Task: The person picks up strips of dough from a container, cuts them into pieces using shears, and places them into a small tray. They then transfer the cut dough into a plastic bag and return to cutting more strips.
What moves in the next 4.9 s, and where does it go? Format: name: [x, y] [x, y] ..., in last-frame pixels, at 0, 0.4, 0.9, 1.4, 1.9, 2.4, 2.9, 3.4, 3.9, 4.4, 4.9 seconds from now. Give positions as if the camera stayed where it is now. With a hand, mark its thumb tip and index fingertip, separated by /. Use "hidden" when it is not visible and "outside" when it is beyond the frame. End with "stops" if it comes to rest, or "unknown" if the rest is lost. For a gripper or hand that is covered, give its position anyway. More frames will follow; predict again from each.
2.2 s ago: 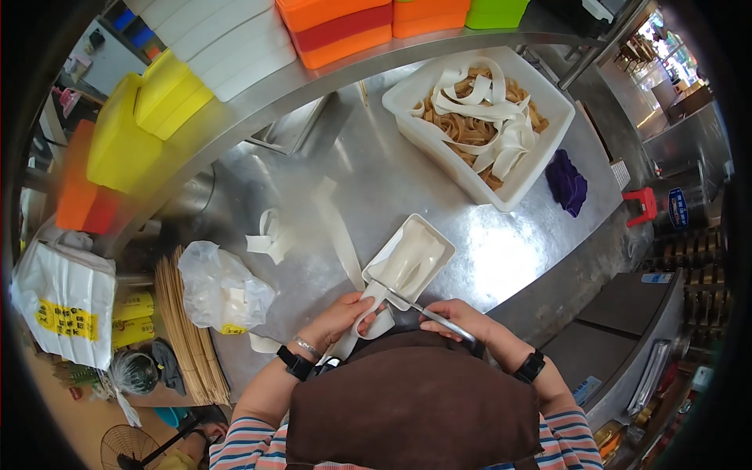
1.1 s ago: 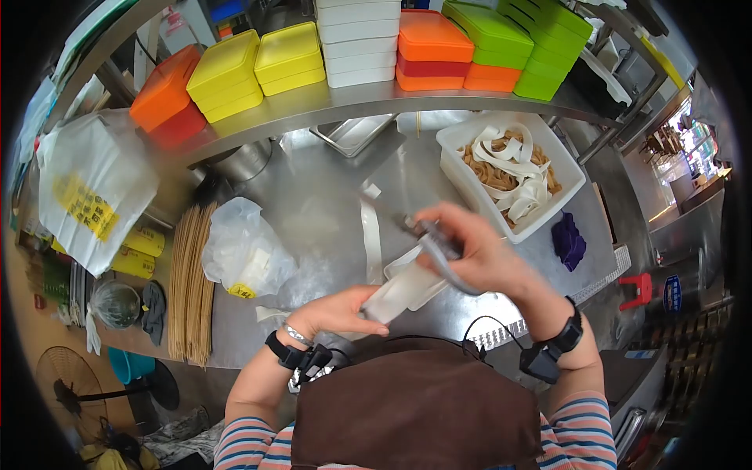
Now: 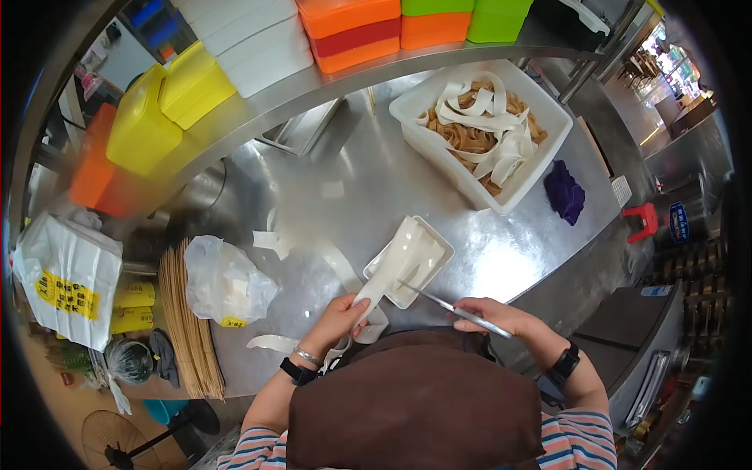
metal kitchen shears: [456, 310] [420, 307] [432, 292] [404, 263] [413, 256] [441, 229] [470, 310] [423, 318] [432, 302] [411, 289] [445, 235]
long white dough strip: [372, 291] [368, 301] [369, 302] [387, 299] [393, 296] [383, 292] [382, 296] [377, 310] [388, 317] [401, 322] [393, 299]
left hand: [368, 302]/[371, 312] [366, 301]/[369, 312] [367, 308]/[369, 319] [393, 304]/[397, 309] [396, 311]/[400, 316] [371, 315]/[372, 322] [375, 305]/[379, 311] [378, 304]/[383, 311] [387, 317]/[391, 320] [403, 338]/[405, 332] [382, 318]/[385, 318]
right hand: [454, 323]/[451, 316] [417, 314]/[421, 323] [423, 320]/[424, 306] [399, 292]/[399, 268] [401, 289]/[407, 262] [426, 243]/[438, 230] [462, 319]/[458, 304] [422, 330]/[419, 329] [424, 337]/[422, 303] [415, 315]/[412, 288] [444, 253]/[445, 228]

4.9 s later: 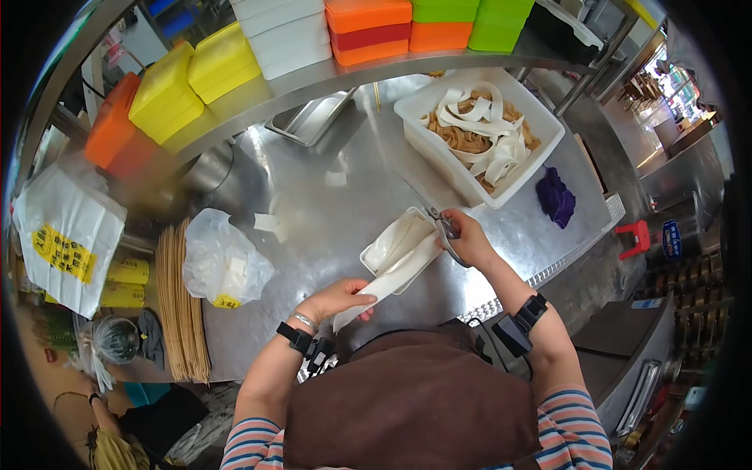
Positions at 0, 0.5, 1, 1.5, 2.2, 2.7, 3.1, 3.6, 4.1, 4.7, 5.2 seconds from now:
metal kitchen shears: [439, 223] [475, 235] [441, 310] [429, 308] [474, 255] [481, 248] [481, 248] [481, 248] [477, 250] [453, 316] [425, 304]
long white dough strip: [388, 282] [383, 293] [376, 304] [372, 306] [366, 271] [401, 258] [399, 252] [404, 255] stops
left hand: [376, 300]/[378, 301] [382, 298]/[383, 305] [385, 294]/[387, 302] [382, 295]/[383, 303] [371, 259]/[378, 263] [412, 250]/[415, 252] [382, 278]/[384, 280] [387, 276]/[387, 281] [381, 273]/[383, 282] [384, 280]/[387, 289] [382, 280]/[388, 289]
right hand: [438, 241]/[440, 218] [466, 249]/[471, 236] [441, 319]/[441, 327] [425, 318]/[430, 324] [475, 273]/[485, 255] [418, 240]/[416, 239] [424, 239]/[427, 230] [440, 243]/[446, 223] [487, 274]/[493, 250] [457, 329]/[453, 328] [424, 314]/[425, 319]

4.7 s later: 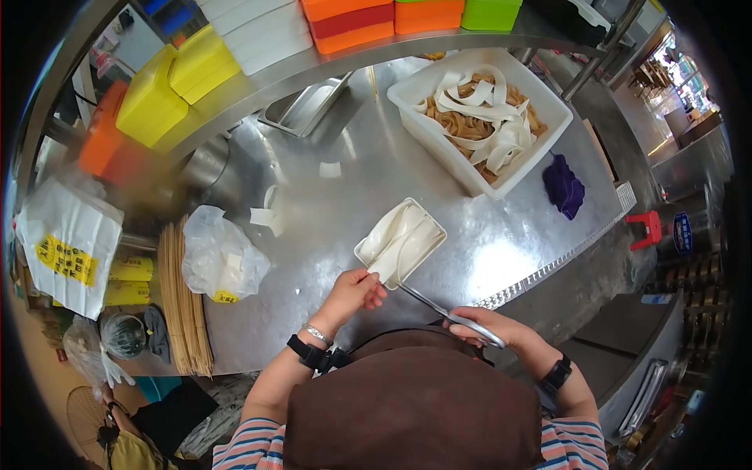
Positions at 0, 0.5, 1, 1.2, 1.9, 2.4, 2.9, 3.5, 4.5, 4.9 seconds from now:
metal kitchen shears: [449, 315] [420, 301] [477, 256] [477, 243] stops
bunch of cut white dough pieces: [401, 242] [401, 242] [401, 242] [401, 242] [393, 253] [392, 257] [402, 267] [405, 264] [193, 271] [212, 263]
translucent plastic bag with yellow label: [223, 256] [223, 256] [223, 256] [223, 256] [223, 256] [223, 256] [223, 256] [225, 252] [205, 270] [201, 273]
left hand: [377, 275]/[381, 285] [375, 275]/[381, 285] [315, 247]/[321, 255] [319, 256]/[321, 255] [312, 302]/[315, 299] [323, 299]/[325, 296] [330, 302]/[332, 300] [224, 276]/[216, 273] [139, 292]/[142, 284] [129, 295]/[133, 281]
right hand: [450, 330]/[448, 327] [417, 312]/[420, 316] [472, 279]/[480, 263] [483, 268]/[486, 235] [417, 250]/[386, 230] [416, 252]/[393, 232] [413, 251]/[409, 249] [414, 271]/[407, 254] [187, 280]/[181, 263] [219, 264]/[202, 246]

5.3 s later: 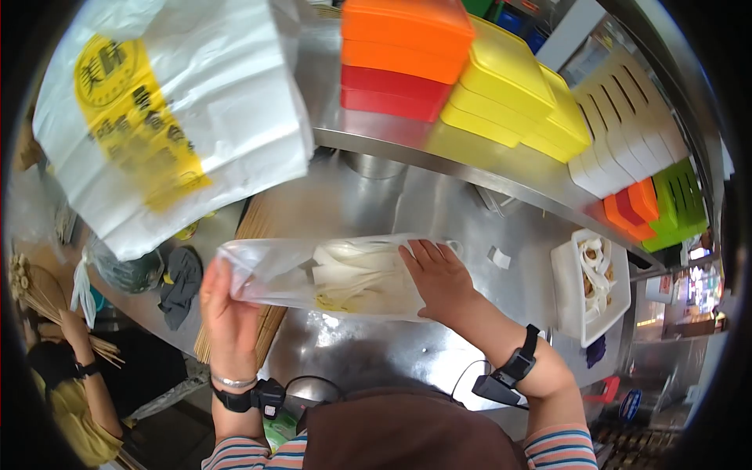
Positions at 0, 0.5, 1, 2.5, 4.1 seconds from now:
translucent plastic bag with yellow label: [335, 276] [339, 266] [351, 282] hidden hidden
left hand: [220, 265]/[233, 247] [232, 274]/[235, 251] [265, 310]/[249, 277] [492, 335]/[497, 328] [506, 341]/[502, 329]
right hand: [423, 307]/[407, 248] [424, 306]/[417, 244] [488, 365]/[503, 322] [601, 282]/[601, 278] [602, 284]/[607, 277]

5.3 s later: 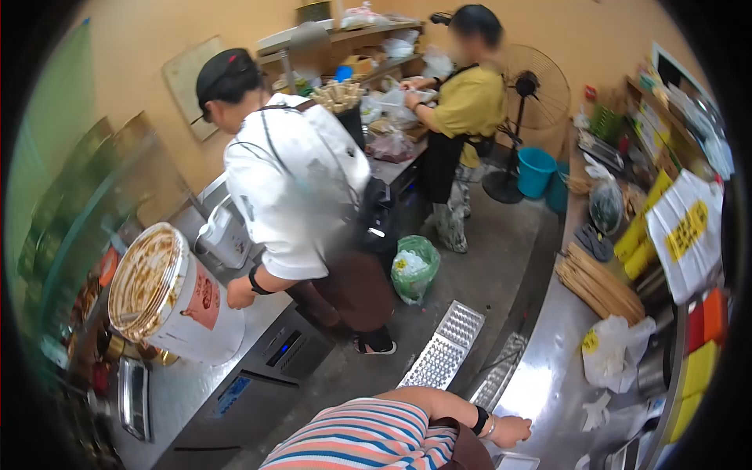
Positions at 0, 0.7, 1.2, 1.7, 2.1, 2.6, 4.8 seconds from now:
left hand: [509, 440]/[519, 438] [505, 412]/[509, 411] [503, 425]/[506, 426] [538, 462]/[539, 462] outside outside unknown
right hand: [582, 469]/[592, 462] [558, 404]/[565, 393] unknown

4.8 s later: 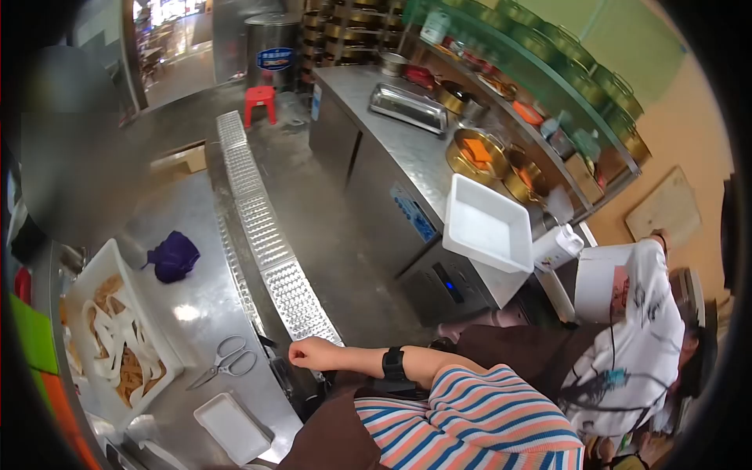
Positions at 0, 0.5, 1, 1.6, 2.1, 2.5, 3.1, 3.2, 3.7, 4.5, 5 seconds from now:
metal kitchen shears: [220, 365] [220, 365] [220, 365] [220, 365] [220, 365] [220, 365] [222, 371] [220, 370] [221, 465] [202, 460] [179, 467]
long white dough strip: hidden hidden hidden [246, 460] [240, 451] [219, 450] outside outside outside outside outside

